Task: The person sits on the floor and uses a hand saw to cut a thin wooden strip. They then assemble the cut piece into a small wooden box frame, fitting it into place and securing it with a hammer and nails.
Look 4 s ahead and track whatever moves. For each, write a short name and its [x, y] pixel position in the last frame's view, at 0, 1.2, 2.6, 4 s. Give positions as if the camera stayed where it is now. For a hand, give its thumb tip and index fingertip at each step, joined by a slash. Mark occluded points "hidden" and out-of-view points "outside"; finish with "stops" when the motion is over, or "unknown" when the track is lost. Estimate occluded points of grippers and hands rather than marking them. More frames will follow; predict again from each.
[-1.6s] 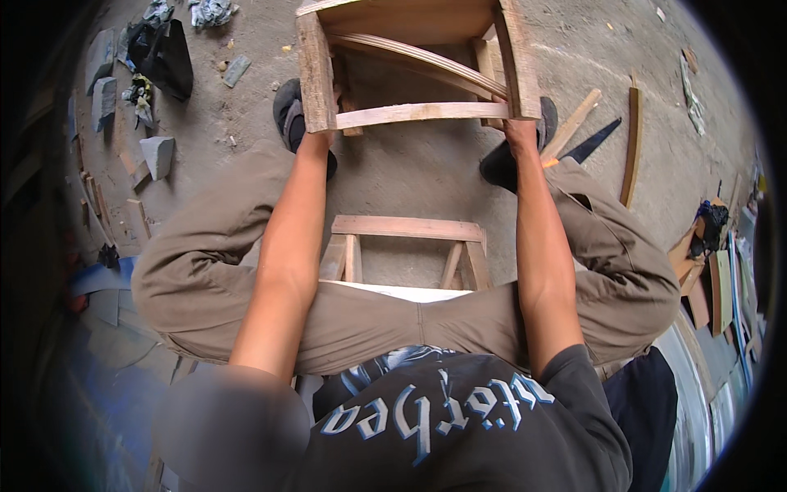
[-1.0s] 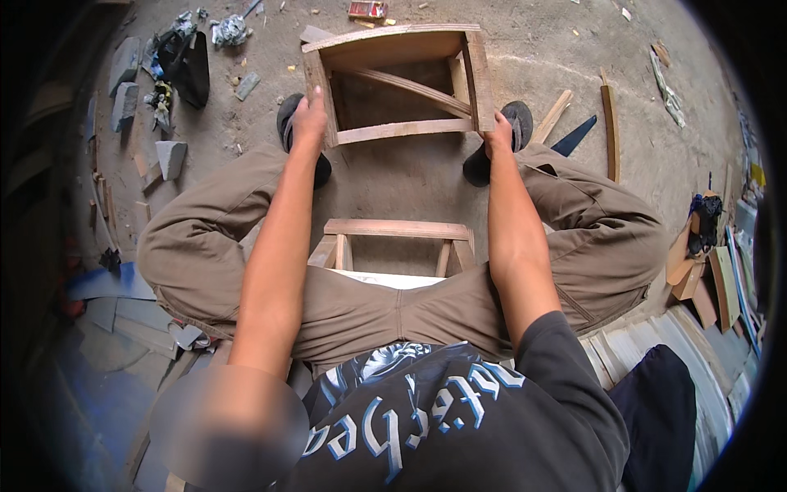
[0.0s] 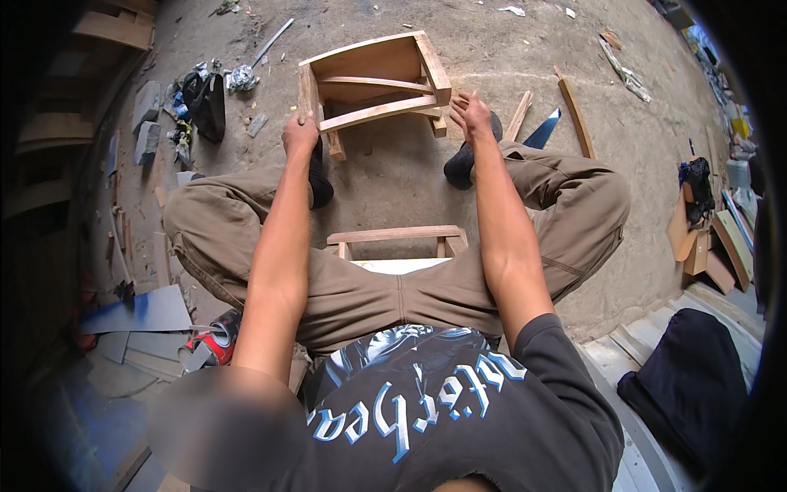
left hand: [311, 112]/[301, 114] [301, 90]/[292, 95] [304, 101]/[298, 103] [295, 131]/[303, 132]
right hand: [471, 90]/[458, 95] [428, 111]/[444, 95] [436, 111]/[445, 106] [431, 137]/[438, 132]

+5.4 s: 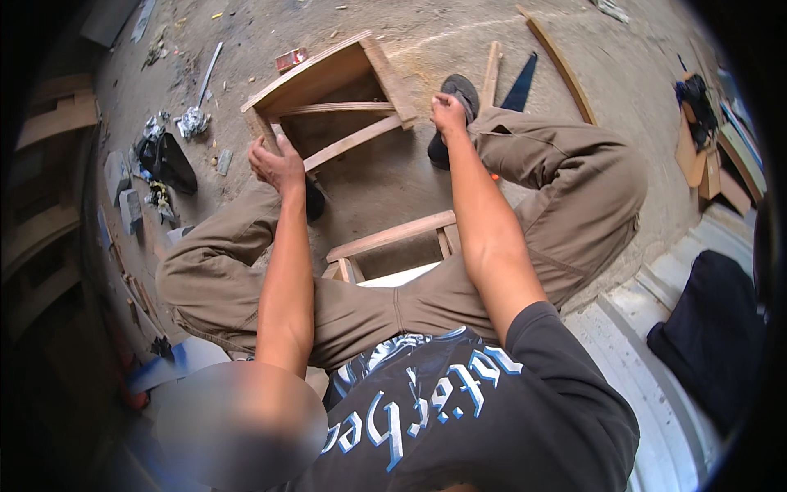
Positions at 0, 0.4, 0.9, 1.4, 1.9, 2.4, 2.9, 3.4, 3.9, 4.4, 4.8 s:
wooden box frame: [330, 105] [323, 103] [323, 100] [321, 118] [320, 119] [318, 120] [317, 118] [315, 121] [318, 117] [322, 106] [324, 105]
left hand: [281, 138]/[262, 139] [360, 127]/[351, 126] [374, 142]/[365, 138] [373, 154]/[352, 126] [382, 154]/[368, 140] [388, 154]/[376, 132] [384, 154]/[376, 135] [378, 155]/[372, 142] [384, 149]/[373, 136] [364, 153]/[349, 123] [392, 137]/[391, 129]
right hand: [430, 99]/[436, 97] [483, 60]/[480, 62] [459, 104]/[464, 103] [407, 135]/[413, 126] [392, 130]/[401, 117] [390, 129]/[396, 118] [389, 128]/[396, 117] [389, 127]/[396, 120] [419, 126]/[429, 120] [443, 145]/[451, 147] [526, 111]/[533, 110]

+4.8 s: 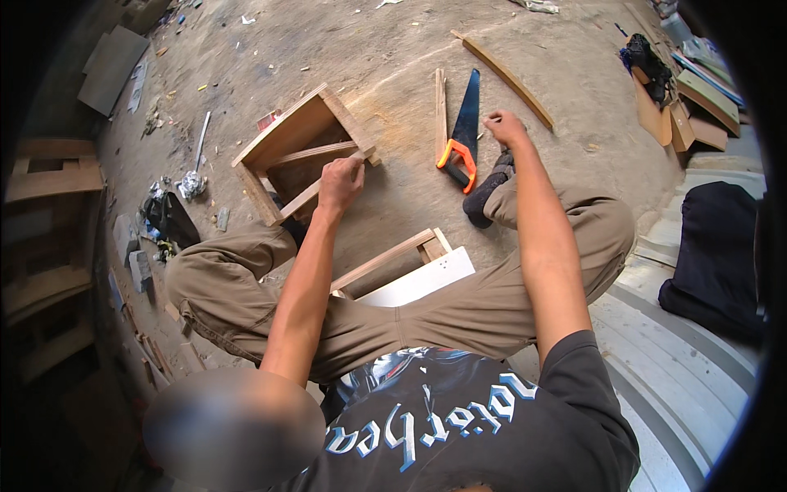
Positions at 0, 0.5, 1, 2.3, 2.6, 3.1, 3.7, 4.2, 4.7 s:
black plastic bag: [170, 219] [170, 219] [170, 219] [170, 219] [172, 226] [188, 232] [247, 228] [262, 223] [270, 226]
left hand: [363, 169]/[362, 162] [410, 179]/[412, 176] [298, 131]/[299, 130] [155, 276]/[159, 278] [156, 280]/[160, 283] [167, 290]/[170, 293] [169, 271]/[170, 274] [178, 265]/[177, 267] [178, 262]/[179, 264]
right hand: [481, 123]/[489, 122] [462, 172]/[465, 167] [370, 110]/[379, 112] [195, 224]/[189, 207] [177, 214]/[163, 204] [203, 249]/[197, 239] [243, 247]/[250, 238] [253, 228]/[258, 213] [268, 216]/[265, 210]

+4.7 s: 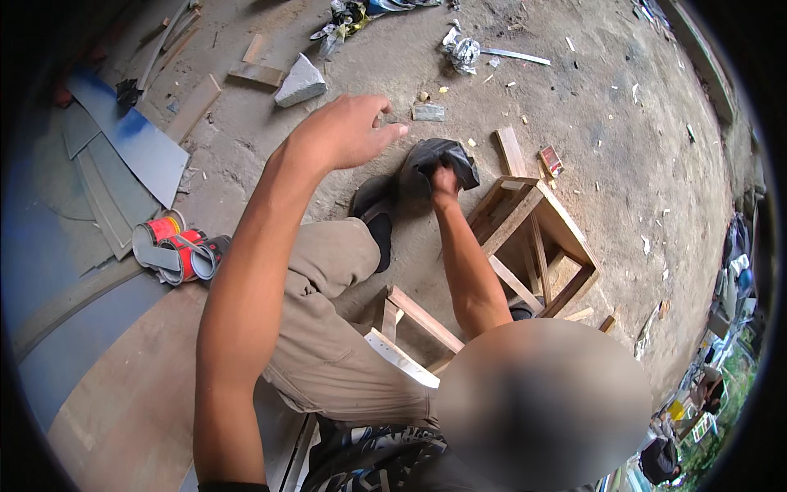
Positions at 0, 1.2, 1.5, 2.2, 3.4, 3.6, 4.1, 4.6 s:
wooden box frame: [535, 246] [535, 246] [535, 246] [543, 235] [567, 226] [587, 234] [588, 282] [591, 264]
black plastic bag: [437, 169] [460, 169] [460, 169] [460, 169] [460, 169] [460, 169] [460, 169] hidden
left hand: [427, 128]/[407, 106] [538, 161]/[527, 122] [567, 235]/[565, 202] [524, 290]/[518, 272] [562, 206]/[544, 188] [598, 209]/[582, 187] [620, 242]/[615, 228] [632, 232]/[631, 224]
right hand: [448, 163]/[452, 154] [516, 218]/[511, 212] [599, 300]/[600, 294] [571, 327]/[573, 321] [603, 293]/[589, 292] [614, 296]/[597, 301] [583, 336]/[569, 338] [587, 335]/[575, 326]

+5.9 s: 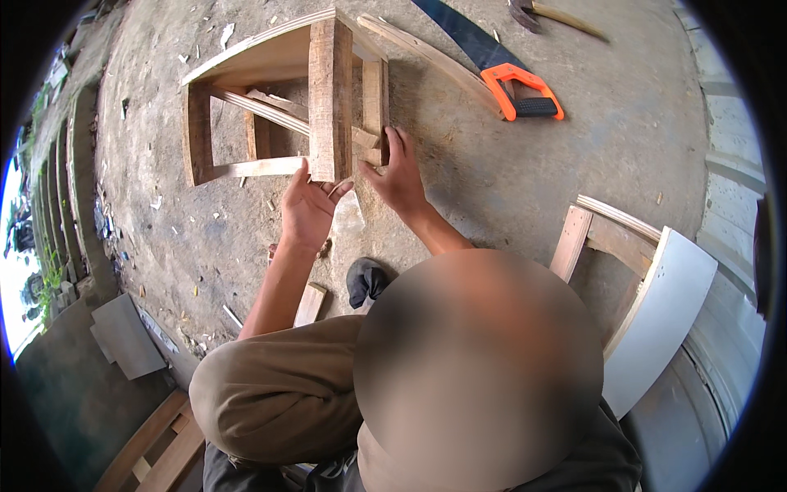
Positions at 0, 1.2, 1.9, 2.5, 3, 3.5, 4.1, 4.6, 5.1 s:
wooden box frame: [285, 105] [283, 107] [278, 109] [305, 100] [308, 99] [306, 100] [299, 108] [286, 116] [285, 119]
left hand: [298, 162]/[321, 153] [351, 129]/[352, 131] [346, 134]/[346, 131] [365, 125]/[374, 126] [366, 123]/[375, 126] [367, 124]/[374, 134] [362, 131]/[372, 132] [349, 133]/[348, 127] [341, 131]/[344, 126]
right hand: [361, 163]/[391, 127] [367, 171]/[385, 136] [368, 168]/[386, 135] [408, 131]/[407, 127] [402, 132]/[404, 132] [397, 134]/[401, 137] [388, 139]/[400, 136] [412, 131]/[407, 129] [403, 134]/[401, 141]

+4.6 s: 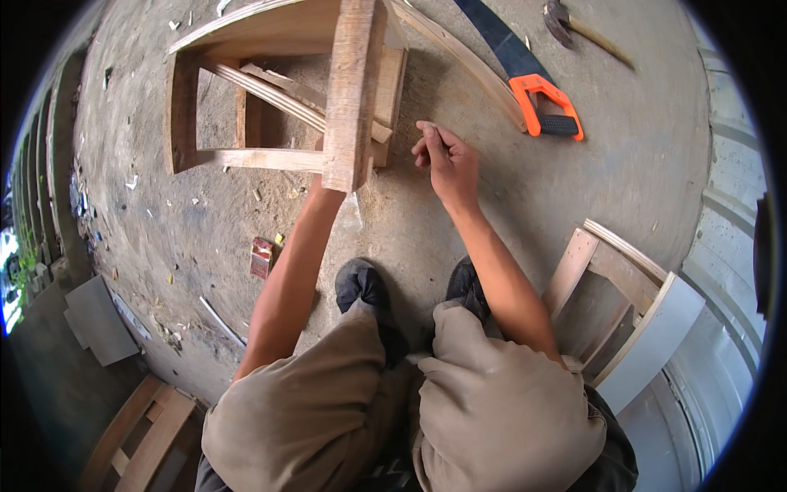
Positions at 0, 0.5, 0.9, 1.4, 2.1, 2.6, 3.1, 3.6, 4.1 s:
left hand: [356, 123]/[353, 116] [347, 120]/[348, 114] [324, 132]/[336, 125] [323, 130]/[332, 124] [336, 131]/[344, 125] [343, 135]/[348, 129] [353, 129]/[350, 124] [341, 128]/[350, 124] [353, 127]/[356, 121]
right hand: [428, 130]/[421, 126] [418, 132]/[412, 138] [407, 166]/[403, 167] [391, 180]/[392, 167] [395, 177]/[392, 163] [390, 180]/[388, 165] [394, 176]/[394, 163] [475, 95]/[492, 73] [403, 126]/[406, 126]

